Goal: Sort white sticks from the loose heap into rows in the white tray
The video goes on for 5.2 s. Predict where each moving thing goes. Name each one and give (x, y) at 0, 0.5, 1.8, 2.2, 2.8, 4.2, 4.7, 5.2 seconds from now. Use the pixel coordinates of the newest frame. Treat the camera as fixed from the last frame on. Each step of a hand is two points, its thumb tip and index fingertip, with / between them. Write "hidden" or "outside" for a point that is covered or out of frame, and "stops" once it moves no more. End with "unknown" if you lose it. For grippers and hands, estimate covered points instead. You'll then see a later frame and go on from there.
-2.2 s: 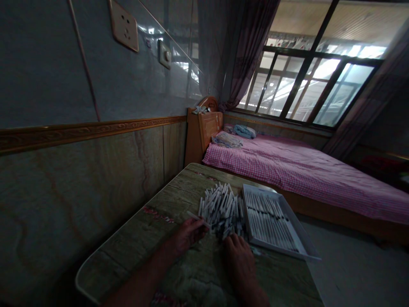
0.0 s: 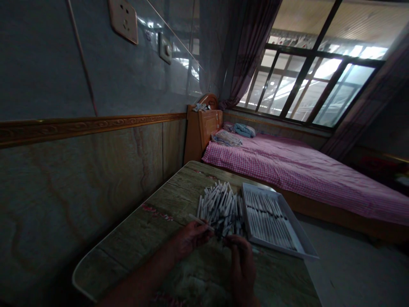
white stick: (201, 222) (206, 226) stops
left hand: (209, 226)/(206, 224) (213, 228)/(210, 228) (214, 229)/(212, 227) (215, 229)/(213, 227) (215, 228)/(212, 226) (214, 228)/(211, 226) (215, 229)/(212, 228) (221, 237)/(216, 235)
right hand: (235, 246)/(232, 242) (227, 247)/(223, 241) (224, 241)/(222, 239) (224, 239)/(222, 237) (225, 239)/(223, 237) (223, 238)/(221, 235) (223, 237)/(220, 236) (224, 246)/(219, 242)

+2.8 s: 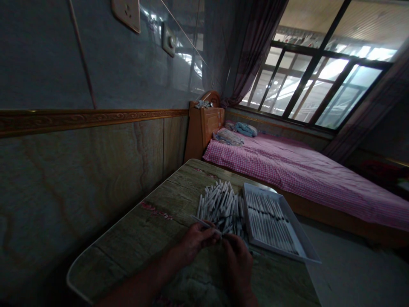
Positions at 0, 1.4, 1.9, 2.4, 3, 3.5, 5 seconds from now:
white stick: (208, 227) (208, 225) (209, 226) (208, 228) (208, 227) (207, 225) (242, 224)
left hand: (216, 229)/(213, 227) (215, 229)/(212, 226) (216, 230)/(213, 228) (222, 238)/(216, 236) (220, 233)/(215, 232) (219, 231)/(215, 232) (218, 243)/(220, 239)
right hand: (226, 240)/(223, 238) (224, 239)/(221, 235) (224, 238)/(220, 237) (224, 247)/(219, 242) (227, 239)/(221, 249) (225, 239)/(220, 248) (251, 241)/(245, 252)

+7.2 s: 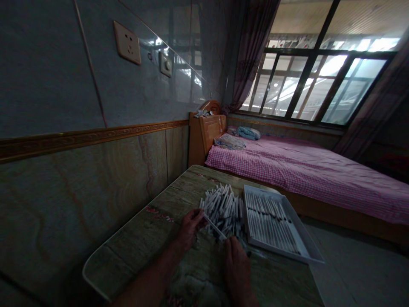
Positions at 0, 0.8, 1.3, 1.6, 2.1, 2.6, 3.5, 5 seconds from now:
white stick: (215, 227) (212, 220) (286, 211) (283, 209) hidden hidden hidden hidden
left hand: (205, 213)/(202, 212) (201, 208)/(202, 206) (203, 206)/(203, 206) (206, 208)/(205, 208) (209, 211)/(209, 210) (207, 210)/(207, 209) (200, 203)/(204, 208) (205, 208)/(205, 210)
right hand: (228, 241)/(224, 247) (225, 237)/(224, 251) (291, 212)/(289, 220) (285, 210)/(286, 219) (242, 209)/(237, 208) (228, 213)/(224, 216) (220, 217)/(216, 216) (230, 220)/(231, 218)

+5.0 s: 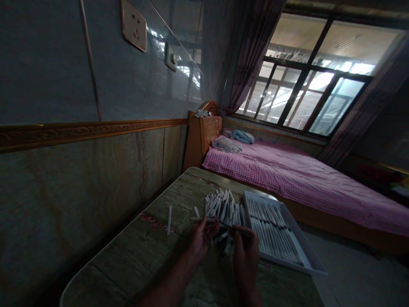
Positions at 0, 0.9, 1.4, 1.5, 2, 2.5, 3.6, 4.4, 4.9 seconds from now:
white stick: (203, 219) (146, 203) (176, 216) (188, 224) (195, 232) (203, 233) (214, 234) stops
left hand: (208, 217)/(209, 218) (156, 198)/(160, 201) (183, 219)/(181, 224) (193, 225)/(192, 230) (206, 230)/(205, 234) (195, 229)/(199, 227) (216, 233)/(212, 233) (225, 237)/(219, 234) (225, 237)/(219, 234)
right hand: (239, 231)/(239, 229) (218, 250)/(211, 245) outside outside (270, 280)/(262, 261) (258, 271)/(252, 262) (230, 249)/(227, 245) stops

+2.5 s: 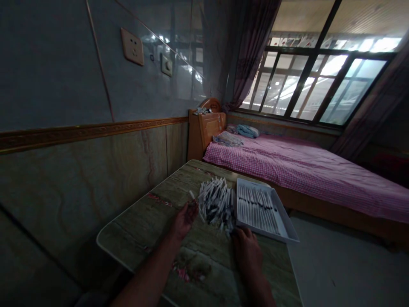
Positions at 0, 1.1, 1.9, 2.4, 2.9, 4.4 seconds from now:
white stick: (194, 207) (201, 207) (203, 208) stops
left hand: (188, 205)/(190, 202) (202, 206)/(200, 206) (208, 208)/(206, 208) (209, 208)/(206, 208) (211, 212)/(208, 211) (211, 213)/(208, 212)
right hand: (237, 236)/(234, 231) (213, 217)/(212, 216) (216, 218)/(215, 216) (215, 219)/(214, 216) (217, 221)/(213, 224) (215, 217)/(211, 225)

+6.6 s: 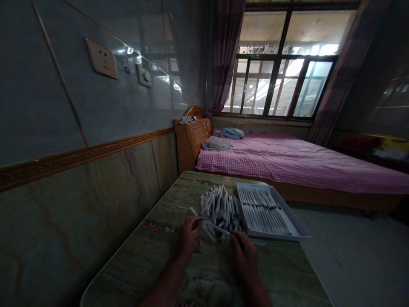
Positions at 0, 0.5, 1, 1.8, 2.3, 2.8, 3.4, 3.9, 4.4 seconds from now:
white stick: (217, 228) (217, 228) (218, 229) (218, 230) (256, 215) (276, 198) (276, 199) hidden hidden
left hand: (202, 224)/(204, 220) (203, 226)/(207, 222) (205, 227)/(210, 225) (204, 226)/(209, 224) (200, 219)/(198, 207) (201, 219)/(204, 212) stops
right hand: (233, 237)/(230, 234) (234, 237)/(230, 234) (234, 237)/(230, 235) (234, 237)/(229, 235) (260, 214)/(256, 217) (282, 201)/(282, 207) (279, 202)/(277, 204) (267, 205)/(262, 201) (227, 235)/(220, 233)

